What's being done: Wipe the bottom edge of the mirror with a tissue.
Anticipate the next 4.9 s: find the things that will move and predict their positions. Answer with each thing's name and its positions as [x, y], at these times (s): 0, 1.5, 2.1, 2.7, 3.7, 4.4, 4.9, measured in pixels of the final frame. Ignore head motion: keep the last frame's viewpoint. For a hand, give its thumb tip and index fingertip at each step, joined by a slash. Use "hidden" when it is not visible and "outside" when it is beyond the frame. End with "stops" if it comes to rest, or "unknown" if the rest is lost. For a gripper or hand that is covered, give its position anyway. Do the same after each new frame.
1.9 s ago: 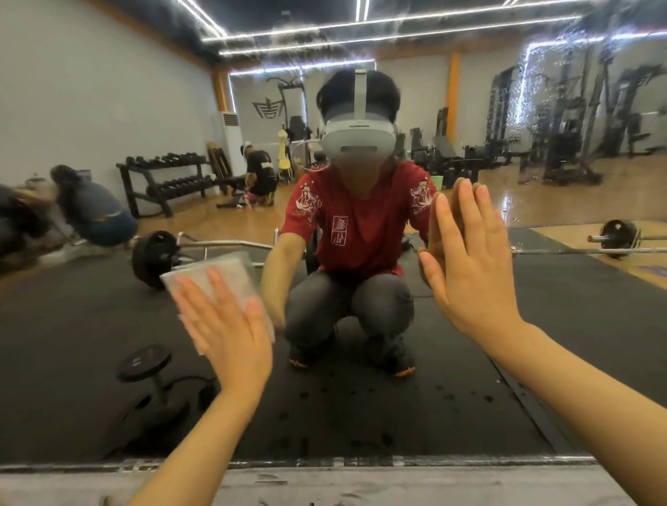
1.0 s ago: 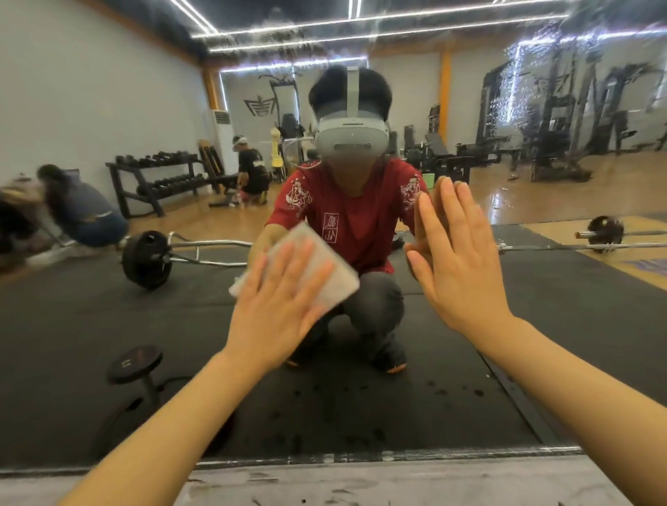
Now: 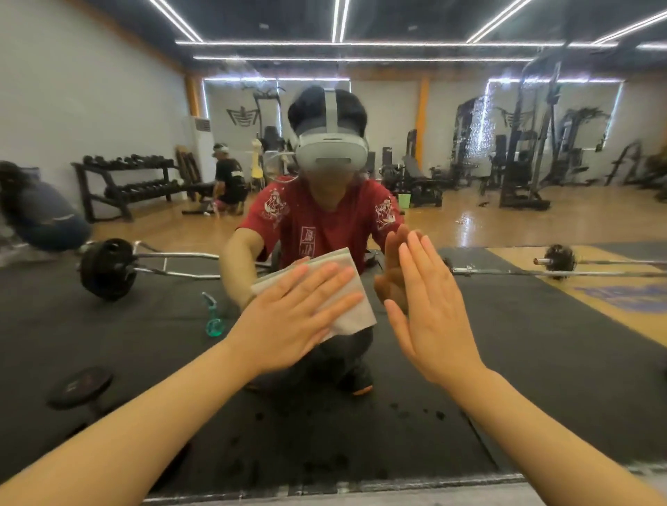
folded white tissue: [315, 298] [368, 188] [447, 126] [444, 140] [513, 111] [435, 182] [438, 202]
left hand: [329, 318]/[356, 283] [384, 206]/[413, 153] [471, 157]/[502, 95] [461, 176]/[500, 121] [532, 148]/[572, 91] [461, 219]/[487, 163] [460, 233]/[496, 178]
right hand: [389, 292]/[407, 238] [475, 259]/[498, 214] [500, 257]/[520, 215] [496, 257]/[517, 216] [531, 247]/[559, 206] stops

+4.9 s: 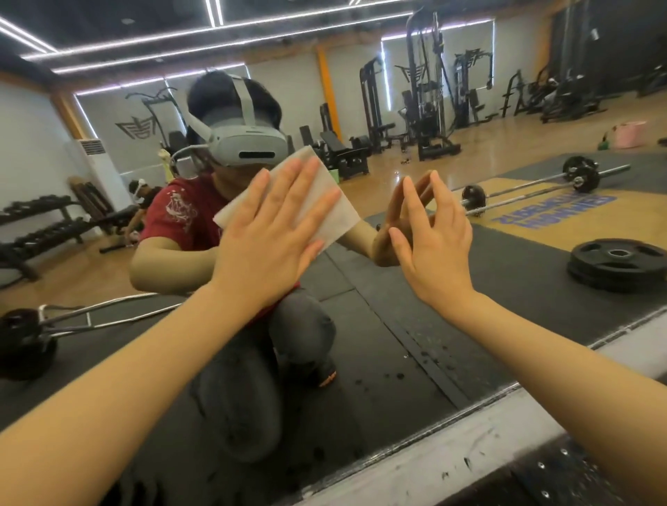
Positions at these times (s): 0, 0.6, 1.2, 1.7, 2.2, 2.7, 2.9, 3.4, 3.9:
folded white tissue: [290, 211] [267, 179] [306, 167] [375, 228] [373, 202] [375, 257] [421, 237] [418, 65] [414, 60]
left hand: [323, 233]/[334, 175] [304, 202]/[311, 137] [334, 191]/[348, 130] [390, 249]/[419, 214] [401, 226]/[425, 178] [395, 278]/[421, 239] [439, 255]/[466, 213] [453, 98]/[472, 28] [448, 84]/[467, 12]
right hand: [395, 227]/[411, 179] [397, 232]/[411, 177] [403, 229]/[414, 175] [466, 212]/[487, 167] [465, 214]/[487, 167] [465, 216]/[486, 169] [476, 219]/[484, 174] [498, 208]/[517, 163] [501, 205]/[517, 161]

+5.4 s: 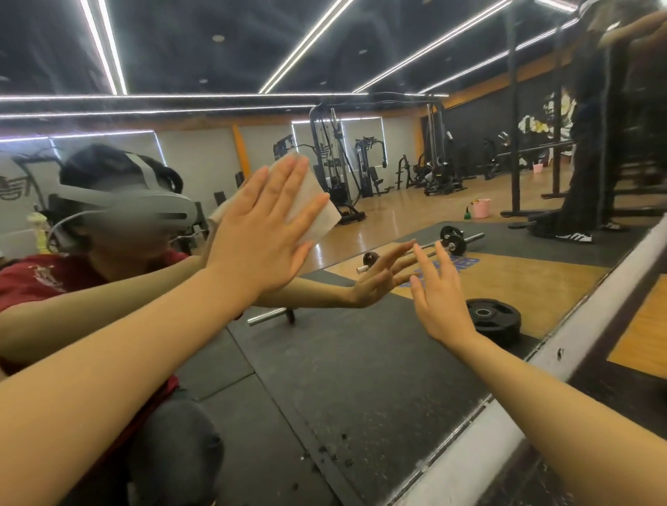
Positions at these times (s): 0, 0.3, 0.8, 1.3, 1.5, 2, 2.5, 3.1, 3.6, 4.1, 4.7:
folded white tissue: [281, 209] [313, 267] [341, 299] [323, 193] [347, 233] [367, 190] [379, 205] [364, 251] [361, 311] [358, 324] [391, 275]
left hand: [317, 236]/[328, 181] [341, 293]/[361, 246] [365, 319]/[385, 276] [359, 209]/[363, 153] [379, 256]/[387, 206] [399, 207]/[406, 155] [405, 221]/[423, 175] [391, 274]/[408, 230] [382, 332]/[401, 291] [377, 341]/[398, 304] [412, 291]/[431, 258]
right hand: [411, 275]/[415, 244] [403, 282]/[408, 249] [408, 282]/[409, 250] [409, 282]/[414, 248] [422, 280]/[428, 248] [425, 284]/[427, 250] [428, 285]/[427, 252] [435, 292]/[438, 262] [434, 299]/[436, 266] [434, 342]/[435, 309] [427, 348]/[432, 312]

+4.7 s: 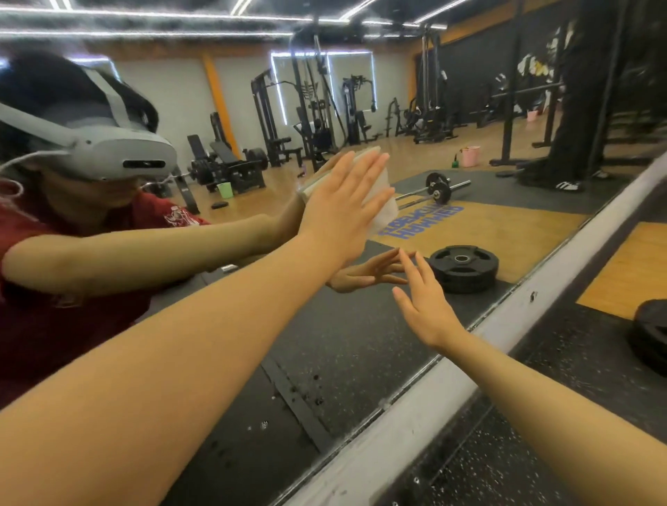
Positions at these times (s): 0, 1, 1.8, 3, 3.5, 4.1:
folded white tissue: [352, 198] [280, 302] [298, 334] [328, 273] [342, 329] [308, 370]
left hand: [377, 217]/[401, 176] [261, 317]/[278, 288] [216, 404]/[217, 339] [215, 403]/[217, 341] [214, 403]/[218, 341] [197, 425]/[196, 359]
right hand: [394, 285]/[401, 246] [353, 322]/[360, 294] [272, 353]/[290, 314] [306, 281]/[341, 247] [320, 324]/[352, 294] [278, 380]/[313, 335]

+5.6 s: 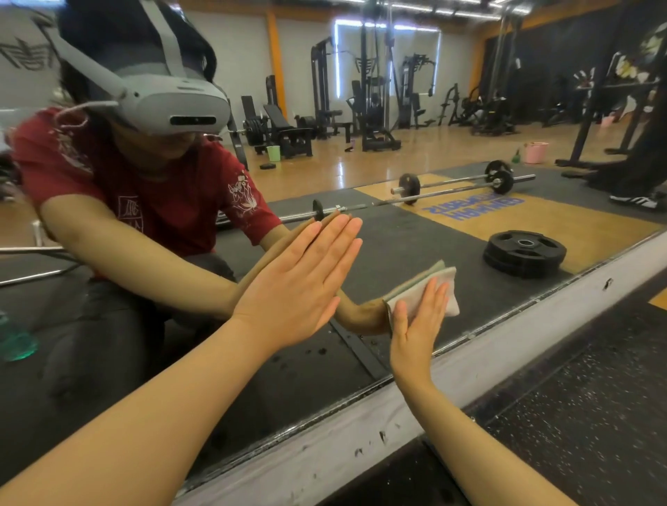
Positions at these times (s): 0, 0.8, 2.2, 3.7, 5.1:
folded white tissue: [423, 300] [376, 247] [343, 341] [330, 375] [328, 294]
left hand: [344, 283]/[357, 224] [289, 288]/[297, 221] [287, 291]/[295, 225] [190, 398]/[201, 336] [152, 400]/[135, 330]
right hand: [402, 298]/[436, 276] [342, 277]/[371, 215] [311, 371]/[336, 313] [319, 364]/[351, 349] [302, 291]/[339, 259]

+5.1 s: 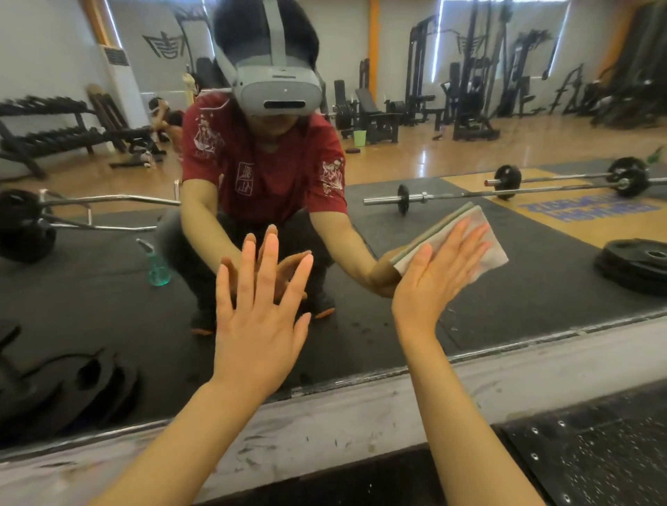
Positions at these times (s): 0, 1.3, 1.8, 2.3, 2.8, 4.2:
folded white tissue: [452, 250] [335, 216] [322, 246] [296, 228] [323, 182] [363, 315]
left hand: [301, 309]/[300, 251] [236, 325]/[229, 270] [237, 324]/[228, 269] [222, 322]/[208, 271] [226, 324]/[209, 273] [230, 318]/[210, 268]
right hand: [430, 243]/[467, 221] [302, 232]/[318, 179] [289, 265]/[298, 214] [262, 248]/[265, 192] [287, 188]/[313, 135] [338, 314]/[379, 290]

